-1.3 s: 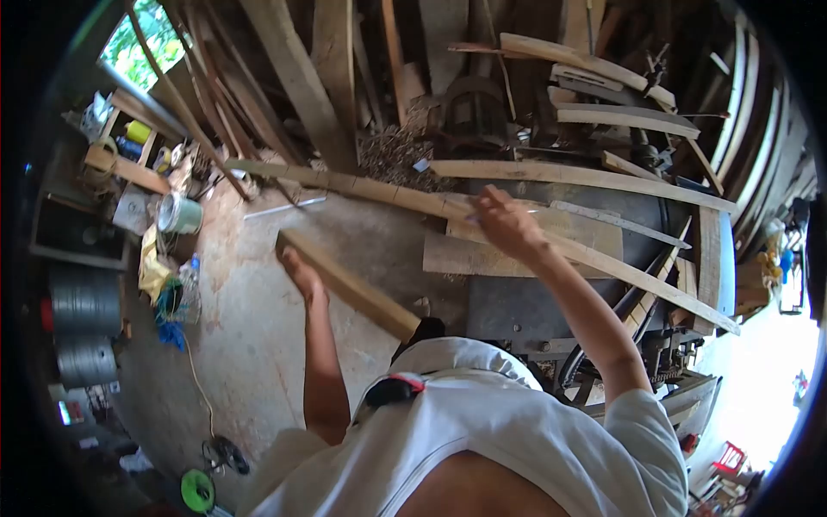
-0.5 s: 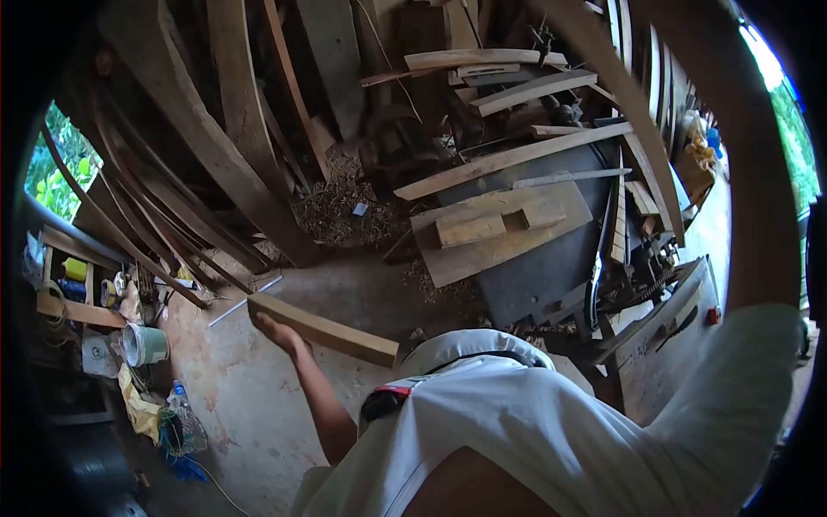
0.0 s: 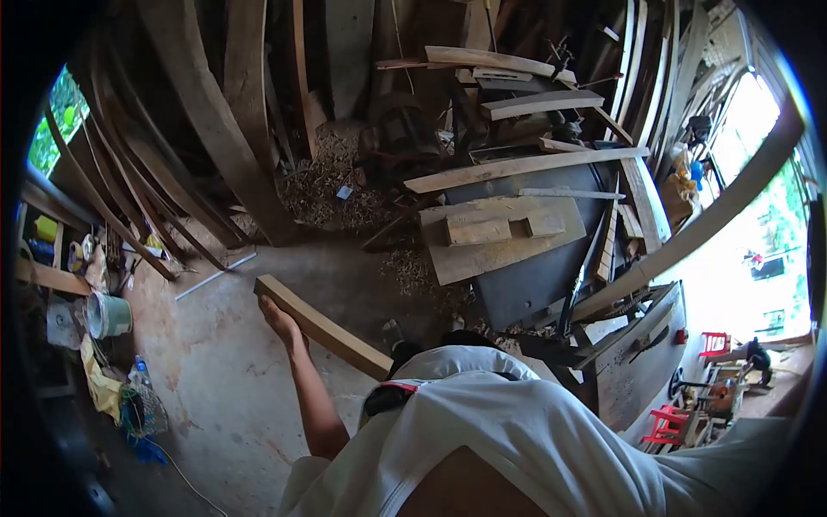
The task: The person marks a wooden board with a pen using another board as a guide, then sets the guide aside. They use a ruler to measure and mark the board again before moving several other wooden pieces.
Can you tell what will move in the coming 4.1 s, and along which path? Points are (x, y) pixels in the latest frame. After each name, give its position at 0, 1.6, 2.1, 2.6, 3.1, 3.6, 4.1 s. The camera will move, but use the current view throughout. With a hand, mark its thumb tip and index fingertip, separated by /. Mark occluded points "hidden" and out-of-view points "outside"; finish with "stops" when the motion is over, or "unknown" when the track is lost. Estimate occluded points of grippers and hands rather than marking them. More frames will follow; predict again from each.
long wooden board with pen marks: (743, 187) (673, 191) (582, 221) (548, 219) (514, 250) (541, 223) (555, 215)
short thick wooden board: (323, 331) (366, 300) (314, 348) (298, 354) (313, 340) (376, 285) (424, 243)
pen with blue cap: hidden hidden hidden hidden (557, 235) (575, 223) (588, 214)
left hand: (261, 298)/(261, 293) (314, 243)/(309, 240) (254, 311)/(248, 307) (237, 324)/(235, 316) (238, 304)/(246, 292) (324, 207)/(325, 207) (420, 164)/(399, 161)

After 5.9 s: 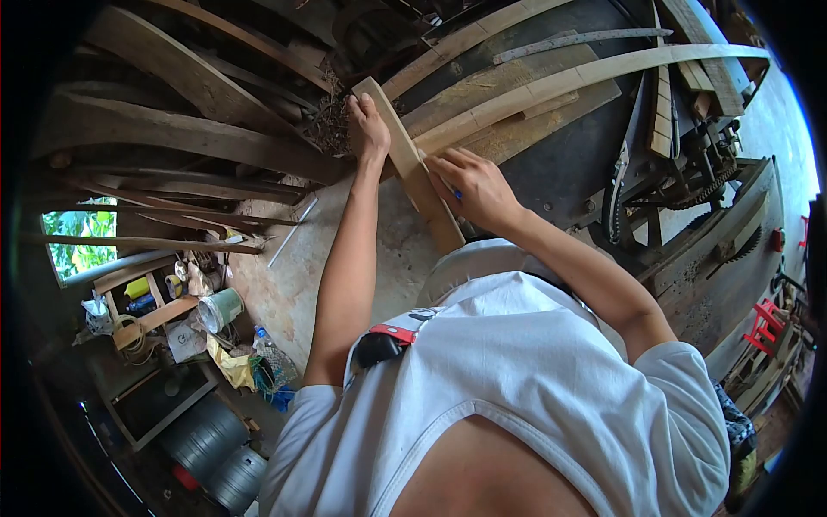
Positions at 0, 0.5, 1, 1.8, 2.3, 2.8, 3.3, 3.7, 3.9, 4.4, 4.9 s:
short thick wooden board: (410, 164) (409, 163) (410, 162) (410, 163) (452, 140) stops
pen with blue cap: (442, 178) (448, 187) (439, 164) (454, 185) (489, 168) (527, 151) (510, 142) (512, 147) (504, 132) (510, 143) (541, 151)
left hand: (359, 93)/(347, 94) (364, 92)/(353, 94) (364, 90)/(355, 91) (362, 91)/(354, 96) (412, 62)/(397, 63) (416, 53)/(401, 57) (420, 52)/(403, 57) (421, 51)/(402, 58) (420, 53)/(401, 60) stops
right hand: (435, 178)/(428, 160) (443, 191)/(435, 176) (433, 167)/(424, 148) (447, 186)/(440, 170) unknown

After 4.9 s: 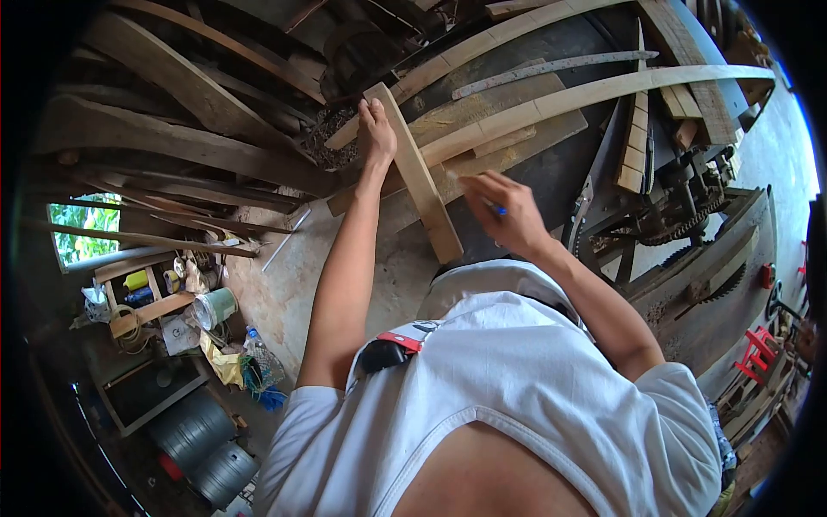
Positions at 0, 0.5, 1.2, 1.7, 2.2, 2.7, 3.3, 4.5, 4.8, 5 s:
short thick wooden board: (415, 171) (407, 175) (418, 173) (418, 172) (418, 172) (419, 172) (419, 172) (468, 144) stops
pen with blue cap: (478, 195) (593, 78) (548, 121) (462, 190) (451, 185) (454, 193) (456, 195) (506, 150) (511, 163) (506, 148)
left hand: (373, 94)/(364, 96) (373, 99)/(366, 99) (379, 98)/(368, 98) (379, 95)/(367, 96) (382, 95)/(374, 96) (380, 94)/(371, 95) (380, 96)/(375, 98) (437, 61)/(427, 65) stops
right hand: (473, 198)/(461, 177) (590, 103)/(584, 76) (540, 138)/(533, 108) (463, 196)/(452, 173) (455, 200)/(450, 182) (462, 206)/(452, 188) (463, 204)/(454, 185) (509, 164)/(503, 143) (515, 179)/(511, 159) (509, 164)/(505, 143)

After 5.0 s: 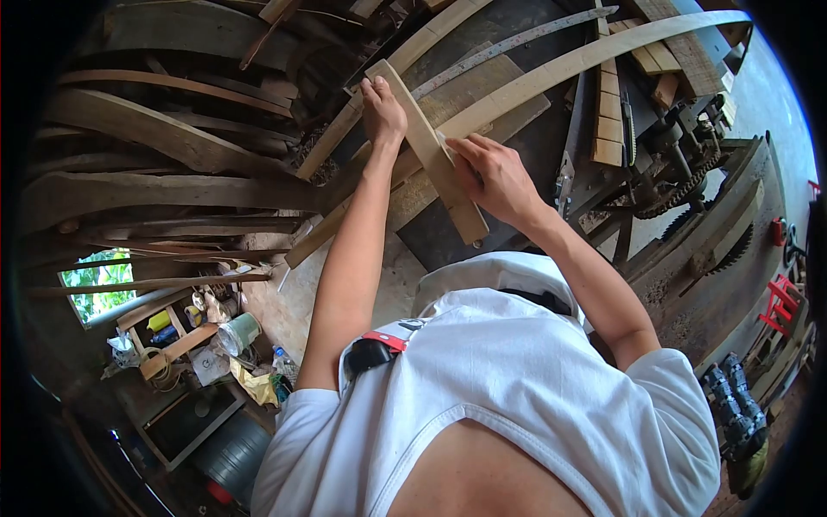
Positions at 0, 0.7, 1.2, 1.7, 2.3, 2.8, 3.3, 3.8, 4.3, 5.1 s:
long wooden board with pen marks: (507, 97) (507, 97) (507, 97) (507, 97) (479, 121) (468, 121) stops
short thick wooden board: (428, 149) (428, 149) (427, 148) (429, 150) (406, 169) (419, 161) stops
pen with blue cap: (455, 153) (454, 157) (450, 150) hidden hidden (526, 121) (475, 167) (448, 175) (450, 177) (445, 171)
left hand: (376, 73)/(370, 77) (376, 73)/(366, 74) (378, 73)/(373, 78) (378, 74)/(374, 79) (356, 95)/(349, 94) (363, 86)/(355, 89) (361, 88)/(359, 93) (362, 86)/(353, 89) (361, 88)/(359, 92) (361, 87)/(353, 89)
right hand: (461, 169)/(453, 147) (463, 175)/(454, 153) (460, 172)/(451, 147) (533, 132)/(513, 110) (547, 92)/(529, 79) (506, 119)/(512, 98) (472, 179)/(465, 158) (450, 203)/(446, 181) (455, 206)/(449, 182) (446, 198)/(442, 174)

